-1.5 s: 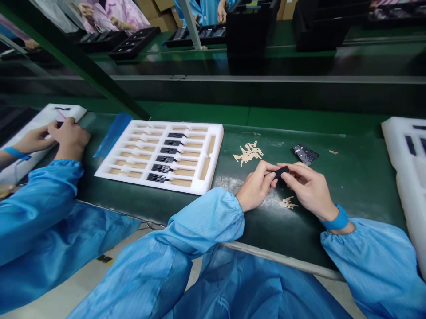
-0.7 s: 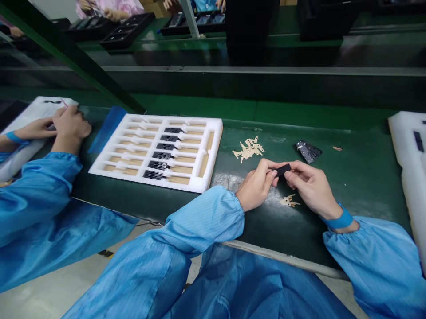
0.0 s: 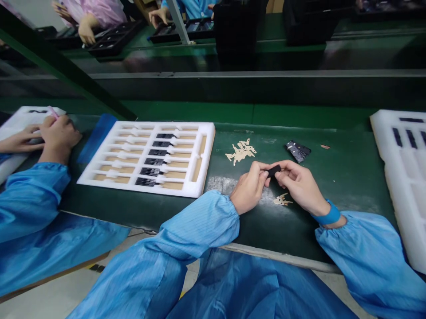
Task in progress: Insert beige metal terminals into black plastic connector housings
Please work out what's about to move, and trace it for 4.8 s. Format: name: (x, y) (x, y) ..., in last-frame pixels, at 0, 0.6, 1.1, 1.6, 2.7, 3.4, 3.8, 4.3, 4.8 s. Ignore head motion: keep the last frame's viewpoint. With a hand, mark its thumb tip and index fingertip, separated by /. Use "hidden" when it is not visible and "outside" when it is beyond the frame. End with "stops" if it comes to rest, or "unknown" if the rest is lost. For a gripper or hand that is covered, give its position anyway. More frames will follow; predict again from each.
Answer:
black plastic connector housing: (274, 170) (313, 117) (326, 112) stops
black plastic connector housing: hidden hidden (297, 153) (296, 150) (267, 167) (267, 172) (263, 168) (265, 172) (249, 155)
small black and gold terminal: hidden hidden hidden hidden (279, 189) (275, 178) (272, 178) (272, 177) (275, 171)
left hand: (265, 174)/(269, 169) (263, 166)/(266, 168) (263, 167)/(268, 168) (265, 165)/(264, 167) (269, 168)/(264, 166) (273, 177)/(267, 178) (269, 174)/(265, 176) (268, 178)/(262, 181) (252, 162)/(255, 158)
right hand: (274, 174)/(270, 170) (305, 149)/(303, 149) (299, 157)/(299, 152) (302, 152)/(296, 152) (279, 203)/(285, 202) (274, 179)/(276, 179) (273, 179)/(273, 180) (274, 178)/(274, 179) (278, 173)/(279, 175)

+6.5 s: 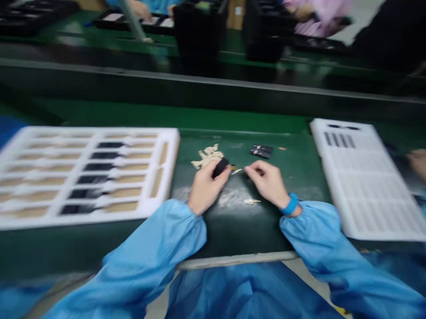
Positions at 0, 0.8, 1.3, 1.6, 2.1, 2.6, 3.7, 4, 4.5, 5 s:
black plastic connector housing: (220, 167) (225, 167) (212, 158) (232, 168) (233, 170) (232, 170) (237, 171) stops
small black and gold terminal: (236, 167) (254, 159) (254, 158) (251, 162) (246, 168) (245, 169) (247, 168) (245, 169) (243, 170) (241, 172)
small beige strip: (236, 172) (217, 171) stops
left hand: (229, 169)/(227, 171) (239, 170)/(233, 181) (222, 151)/(231, 158) (242, 173)/(239, 174) (240, 175)/(235, 170) (237, 172)/(234, 168) (241, 174)/(236, 171) (241, 180)/(241, 174) (242, 179)/(241, 172) (241, 178)/(241, 170)
right hand: (244, 168)/(246, 175) (258, 155)/(258, 161) (259, 154)/(258, 160) (251, 161)/(254, 164) (249, 164)/(247, 167) (249, 165)/(246, 170) (247, 162)/(245, 170) (252, 168)/(248, 172) (245, 170)/(245, 171) (246, 173)/(244, 171)

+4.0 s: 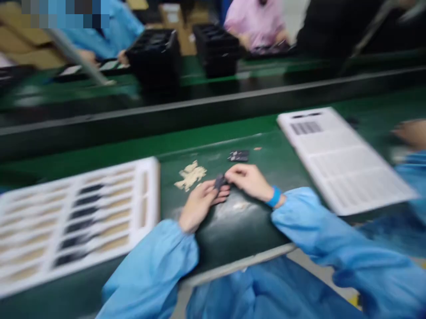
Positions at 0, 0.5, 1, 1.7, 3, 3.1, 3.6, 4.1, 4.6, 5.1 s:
right hand: (229, 174)/(227, 180) (224, 178)/(226, 178) (226, 180)/(225, 179) (226, 181)/(224, 180) (226, 180)/(224, 180) (226, 180)/(224, 181) (225, 180)/(224, 180) stops

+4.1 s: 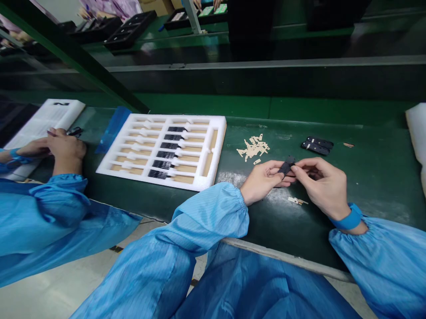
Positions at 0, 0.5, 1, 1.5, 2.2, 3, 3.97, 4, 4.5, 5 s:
right hand: (294, 168)/(295, 167) (295, 169)/(295, 169) (295, 171)/(293, 173) (295, 167)/(297, 167) (295, 167)/(298, 168) (298, 163)/(306, 157) (298, 165)/(301, 165) (298, 166)/(300, 166) (299, 168)/(300, 162) (297, 169)/(300, 169)

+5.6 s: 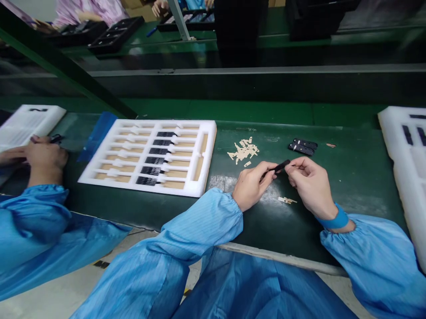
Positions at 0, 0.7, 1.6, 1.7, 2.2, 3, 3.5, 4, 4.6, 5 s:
black plastic connector housing: (280, 167) (278, 167) (281, 173) (281, 173) (284, 175) (283, 173) (291, 166) (288, 170) (286, 173) (286, 175)
left hand: (273, 174)/(278, 168) (280, 172)/(277, 168) (279, 176)/(280, 178) (279, 177)/(279, 179) (281, 177)/(277, 178) (282, 175)/(279, 177) (285, 173)/(272, 171) (285, 174)/(274, 175) (288, 176)/(275, 174) (285, 171)/(274, 174)
right hand: (284, 167)/(288, 168) (283, 165)/(289, 168) (288, 172)/(289, 170) (286, 172)/(288, 170) (298, 164)/(299, 165) (295, 163)/(298, 167) (291, 157)/(288, 158) (364, 140)/(352, 133) (288, 158)/(287, 174) (287, 164)/(291, 167)

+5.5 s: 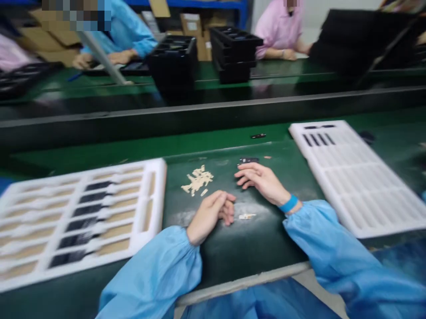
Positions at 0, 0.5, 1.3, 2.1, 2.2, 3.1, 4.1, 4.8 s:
black plastic connector housing: hidden (239, 162) (242, 163) (247, 162) (246, 168) (243, 170) (242, 175) (242, 177)
black plastic connector housing: hidden (239, 166) (241, 167) (236, 176) stops
black plastic connector housing: hidden (238, 169) (240, 171) (238, 187) stops
right hand: (243, 172)/(239, 168) (278, 152)/(269, 142) (251, 168)/(250, 166) (255, 164)/(252, 160) (256, 166)/(252, 163) (253, 170)/(252, 166) (250, 170)/(249, 169) (250, 169)/(249, 170)

